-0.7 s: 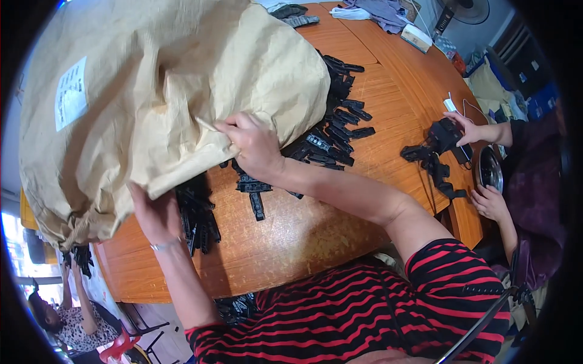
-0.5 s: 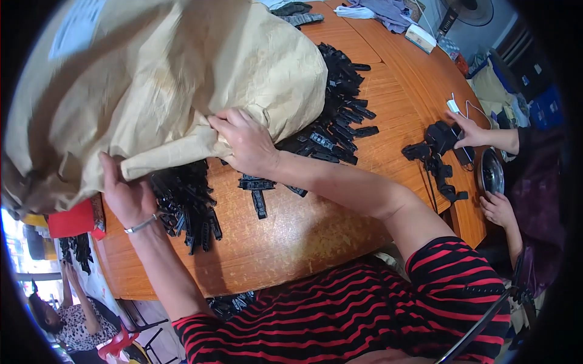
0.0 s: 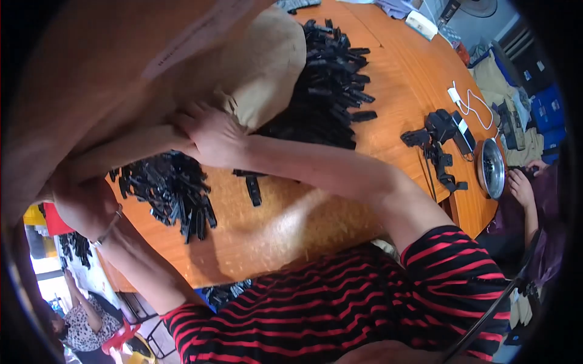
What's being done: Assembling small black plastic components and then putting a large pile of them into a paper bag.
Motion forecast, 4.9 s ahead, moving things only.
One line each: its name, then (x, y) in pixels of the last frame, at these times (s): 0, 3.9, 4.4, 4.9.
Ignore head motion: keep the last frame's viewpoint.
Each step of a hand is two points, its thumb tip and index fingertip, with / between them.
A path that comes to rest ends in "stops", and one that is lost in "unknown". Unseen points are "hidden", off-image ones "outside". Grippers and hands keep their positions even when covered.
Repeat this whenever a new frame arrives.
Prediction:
large tan paper bag: (146, 77) hidden hidden (523, 264)

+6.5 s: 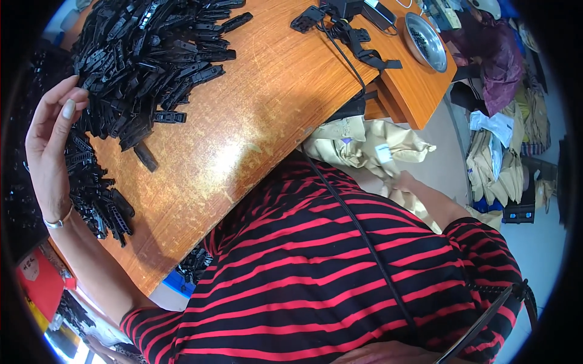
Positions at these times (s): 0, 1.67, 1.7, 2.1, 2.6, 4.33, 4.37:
large tan paper bag: (401, 173) (308, 157) stops
black plastic shell piece: (145, 157) (145, 157) (145, 157) (145, 157) (150, 172) (149, 195) (150, 199)
black plastic insert piece: hidden (119, 213) (119, 213) (119, 213) (127, 210) (145, 203) (146, 206)
left hand: (69, 104)/(72, 82) (132, 223)/(119, 220) (134, 221)/(122, 218) (131, 213)/(120, 214) (141, 210)/(126, 211) (142, 199)/(140, 208) (144, 205)/(143, 213)
right hand: (388, 183)/(394, 183) (339, 166)/(335, 162) (330, 169)/(326, 166) (219, 150)/(223, 143) (158, 170)/(150, 165) (154, 190)/(156, 170) (155, 192)/(157, 172)

